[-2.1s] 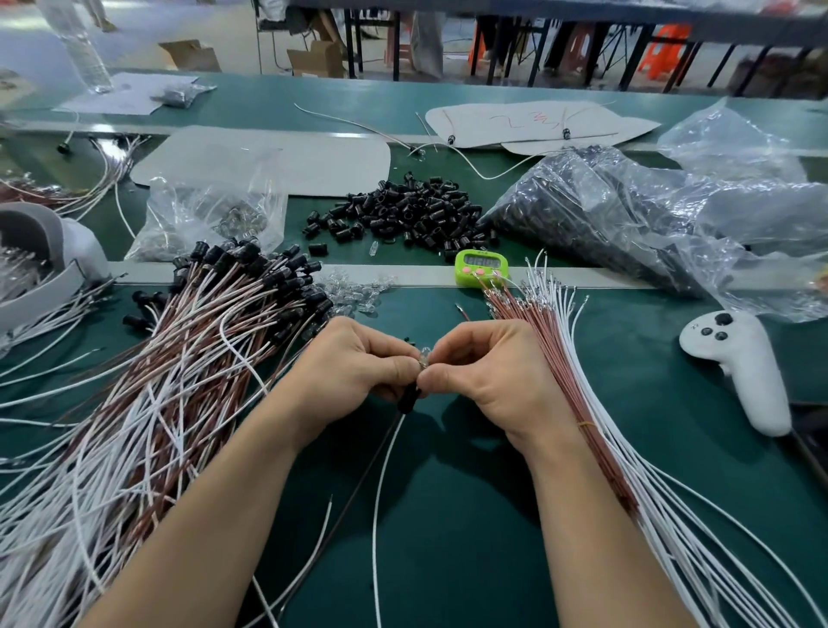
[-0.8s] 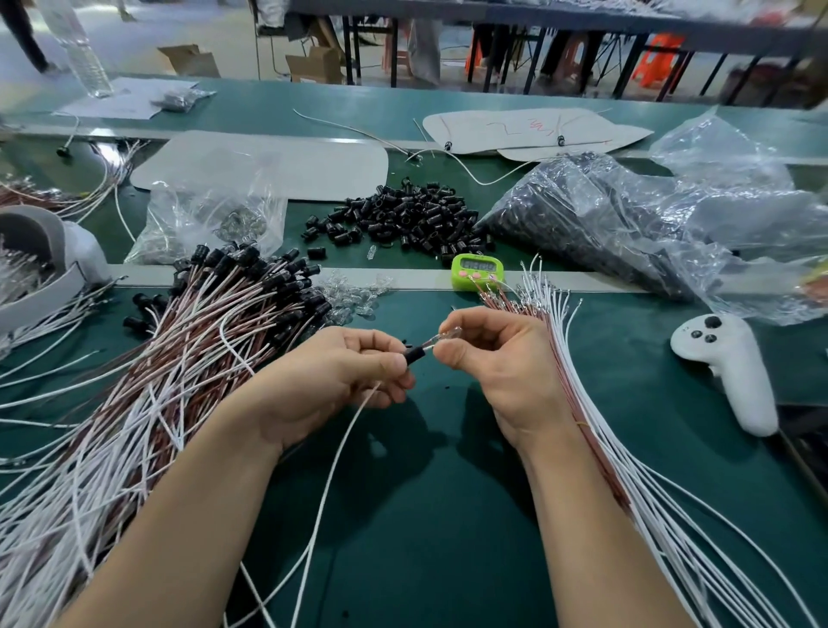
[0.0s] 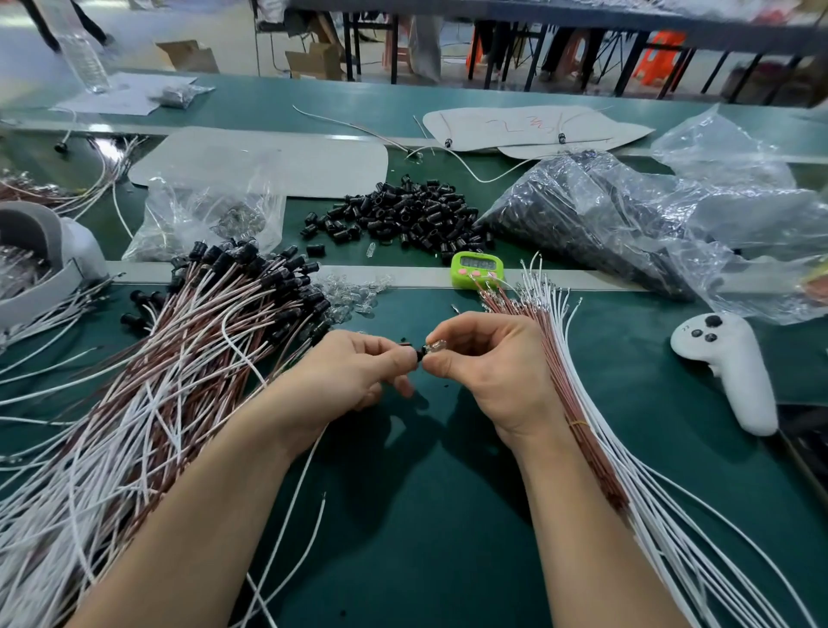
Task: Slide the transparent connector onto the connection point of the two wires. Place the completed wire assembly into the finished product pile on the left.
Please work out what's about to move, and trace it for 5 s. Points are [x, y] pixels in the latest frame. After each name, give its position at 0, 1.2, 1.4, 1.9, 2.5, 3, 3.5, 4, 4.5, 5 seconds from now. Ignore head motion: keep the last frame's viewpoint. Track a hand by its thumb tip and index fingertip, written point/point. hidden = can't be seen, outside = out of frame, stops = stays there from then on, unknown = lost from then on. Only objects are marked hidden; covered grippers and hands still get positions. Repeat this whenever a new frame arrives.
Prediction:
brown and white wire assembly with black sleeve: [386, 372] [386, 363] [385, 362] [389, 364] [422, 338] [422, 318] [172, 345] hidden hidden hidden
left hand: [414, 351]/[418, 369] [419, 347]/[422, 368] [428, 336]/[437, 352] [424, 349]/[423, 377] [408, 329]/[431, 363] [393, 328]/[408, 368] [96, 362]/[78, 408] [264, 289]/[274, 275] [413, 307]/[415, 275] [410, 300]/[419, 291]
right hand: [416, 364]/[425, 344] [438, 335]/[424, 341] [432, 329]/[402, 334] [432, 332]/[407, 345] [464, 302]/[444, 309] [526, 248]/[519, 272] [273, 255]/[276, 284] [326, 276]/[325, 258] [447, 244]/[442, 217] [417, 235]/[417, 228]

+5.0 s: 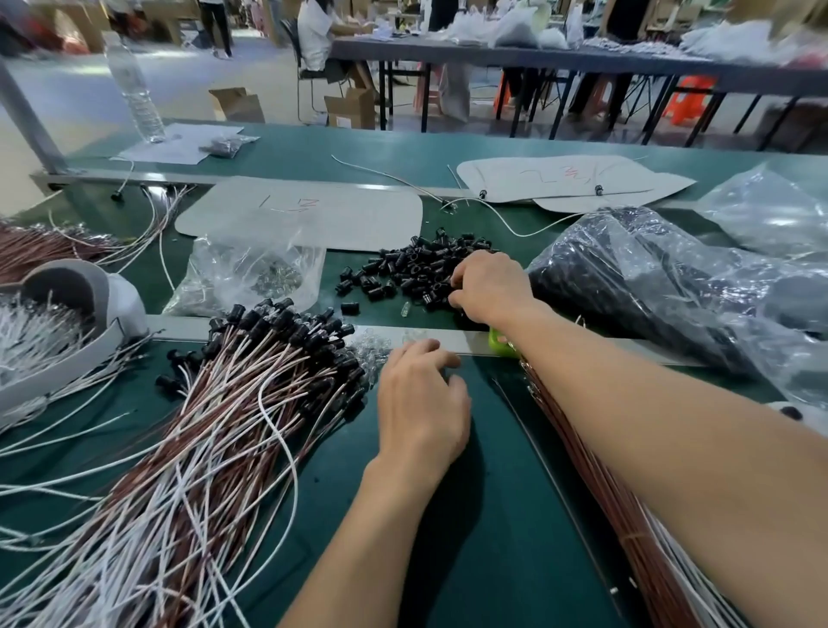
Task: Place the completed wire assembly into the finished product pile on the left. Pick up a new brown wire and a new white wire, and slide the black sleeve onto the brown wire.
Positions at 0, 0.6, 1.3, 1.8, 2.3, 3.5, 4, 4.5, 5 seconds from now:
black plastic sleeve: hidden hidden [384, 301] [413, 407] [423, 422] [433, 429] [435, 414] [463, 396] [493, 398]
single brown wire: hidden hidden hidden [509, 358] [502, 389] [510, 388] [515, 394] [523, 389] [473, 513]
left hand: [446, 370]/[455, 359] [456, 359]/[456, 317] [393, 294]/[394, 287] [424, 402]/[424, 380] [436, 428]/[441, 442] [442, 432]/[451, 393] [447, 425]/[438, 411] [423, 409]/[437, 398] [443, 487]/[458, 487]
right hand: [452, 295]/[452, 286] [443, 338]/[436, 335] [537, 436]/[537, 426] [506, 393]/[498, 399] [509, 378]/[515, 383] [465, 390]/[472, 400] [447, 399]/[456, 410] [470, 391]/[471, 396] [493, 384]/[481, 385]

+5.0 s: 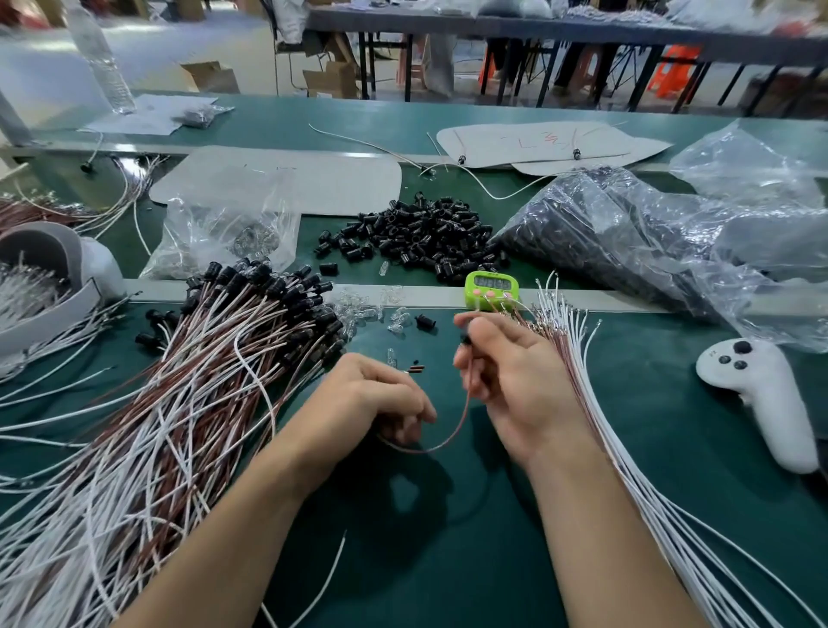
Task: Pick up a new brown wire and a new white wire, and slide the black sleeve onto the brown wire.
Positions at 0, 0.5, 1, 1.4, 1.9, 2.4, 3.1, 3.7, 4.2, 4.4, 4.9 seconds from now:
black plastic sleeve: [466, 339] [443, 342] [420, 345] [400, 348] [408, 350] [420, 355] [426, 366] [415, 333] [397, 333] [410, 343] [421, 355]
single brown wire: [446, 442] [473, 457] [400, 355] [408, 375] [420, 381] [429, 383] [435, 389] [407, 380] [410, 376] [422, 371] [428, 378]
left hand: [417, 416]/[432, 418] [418, 360]/[431, 351] [400, 349]/[409, 340] [412, 365]/[415, 343] [416, 365]/[428, 341] [425, 372]/[432, 342] [435, 384]/[434, 350] [418, 356]/[421, 325] [411, 346]/[403, 318] [419, 353]/[412, 323] [432, 365]/[426, 332]
right hand: [466, 327]/[454, 326] [410, 358]/[400, 345] [405, 367]/[403, 378] [404, 371]/[406, 376] [410, 372]/[412, 375] [412, 369]/[410, 365] [416, 377]/[409, 371] [390, 386]/[375, 383] [416, 371]/[413, 375] [420, 365]/[419, 371] [417, 368]/[410, 368]

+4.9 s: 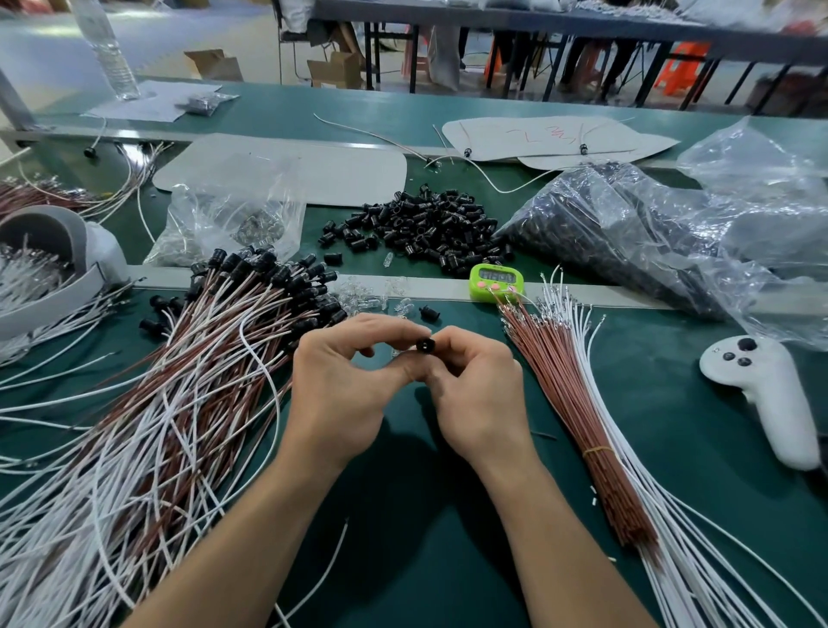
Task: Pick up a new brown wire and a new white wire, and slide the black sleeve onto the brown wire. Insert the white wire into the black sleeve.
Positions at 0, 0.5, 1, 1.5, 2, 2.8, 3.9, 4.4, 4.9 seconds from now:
black plastic sleeve: [426, 346] [410, 333] [394, 327] [410, 341] [418, 349] [413, 335] [361, 307] [429, 353] [432, 355]
single brown wire: [432, 369] [438, 395] [464, 414] [474, 430] [476, 443] [458, 427] [411, 376] [470, 461] [462, 479]
single white wire: hidden hidden hidden [618, 427] [622, 414] [440, 352] [397, 425] [523, 315] [542, 322]
left hand: [437, 355]/[431, 322] [419, 343]/[413, 314] [404, 341]/[396, 328] [416, 356]/[413, 340] [421, 362]/[421, 348] [422, 344]/[432, 337] [368, 316]/[369, 306] [427, 365]/[436, 352] [428, 369]/[436, 353]
right hand: [421, 359]/[413, 358] [443, 351]/[428, 335] [606, 376]/[594, 377] [601, 368]/[598, 379] [613, 333]/[601, 348] [431, 253]/[420, 257] [388, 431]/[411, 437] [487, 326]/[477, 337] [440, 366]/[440, 369]

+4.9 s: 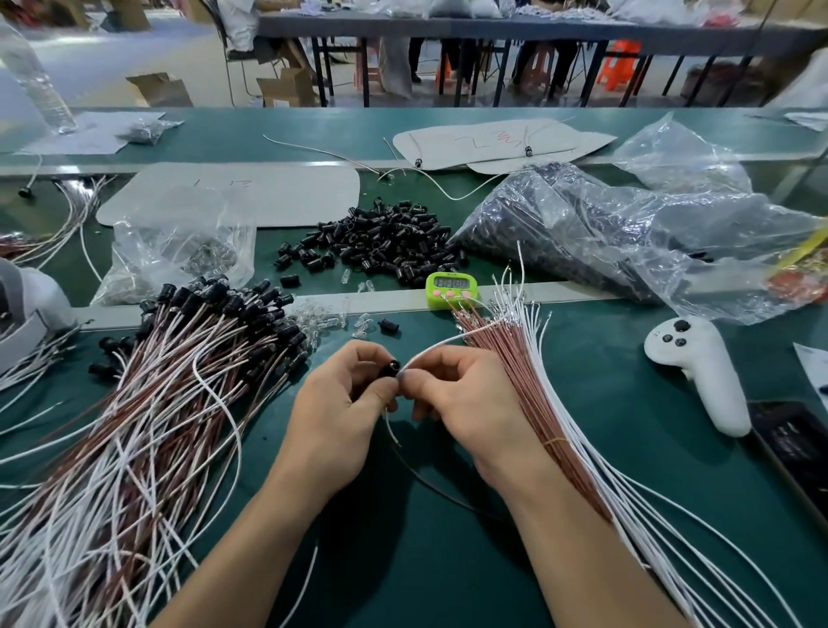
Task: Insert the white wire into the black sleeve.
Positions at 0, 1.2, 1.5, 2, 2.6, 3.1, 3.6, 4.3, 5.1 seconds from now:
black plastic sleeve: [392, 369] [396, 381] [397, 380] [400, 378] [401, 376] [395, 374] [405, 381] stops
single brown wire: [431, 487] [429, 499] [426, 495] [362, 527] [326, 527] stops
left hand: [390, 383]/[394, 368] [396, 395]/[398, 378] [397, 392]/[399, 378] [400, 389]/[408, 379] [402, 391]/[406, 377] [396, 387]/[400, 373] [400, 392]/[413, 380] [402, 394]/[412, 382] [397, 389]/[406, 379]
right hand: [401, 379]/[399, 382] [455, 341]/[456, 341] [459, 341]/[462, 337] [428, 345]/[433, 349] [439, 350]/[438, 353] [434, 354]/[436, 360] [446, 352]/[442, 351] [446, 356]/[445, 352] [446, 371]/[449, 369]

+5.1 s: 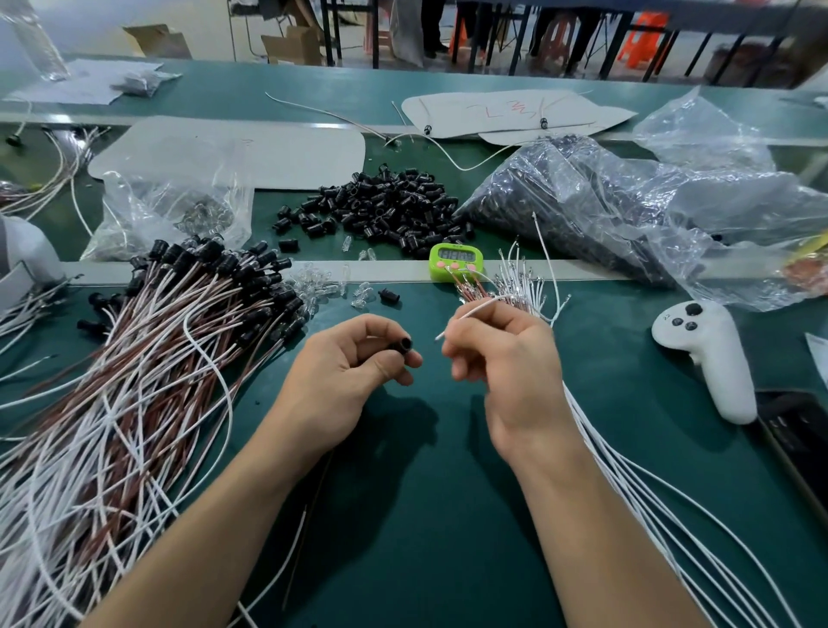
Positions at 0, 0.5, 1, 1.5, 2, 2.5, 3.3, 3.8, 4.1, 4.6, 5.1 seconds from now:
black plastic sleeve: [402, 346] [378, 313] [400, 336] [399, 333] [400, 336] [386, 347] [401, 349] [400, 349] [398, 346] [412, 353] [400, 343]
single brown wire: [314, 499] [371, 447] [353, 443] [354, 443] [345, 439] [403, 341] [310, 483] [340, 453] [347, 446] hidden hidden
single white wire: [507, 297] [494, 324] [502, 327] [507, 329] [512, 331] [524, 311] [517, 324] [514, 306] [514, 307] [501, 289] [506, 302]
left hand: [395, 359]/[404, 349] [387, 325]/[385, 314] [409, 357]/[405, 333] [398, 346]/[404, 331] [397, 349]/[407, 327] [384, 349]/[395, 328] [395, 358]/[407, 348] [404, 361]/[408, 334] [403, 356]/[405, 330] [413, 370]/[407, 340] [407, 361]/[405, 326]
right hand: [447, 341]/[450, 339] [376, 362]/[371, 371] [381, 348]/[361, 346] [372, 340]/[360, 346] [381, 350]/[383, 332] [444, 312]/[423, 304] [420, 337]/[424, 337] [420, 325]/[425, 316] [416, 332]/[419, 320] [415, 344]/[411, 333] [404, 336]/[405, 324]

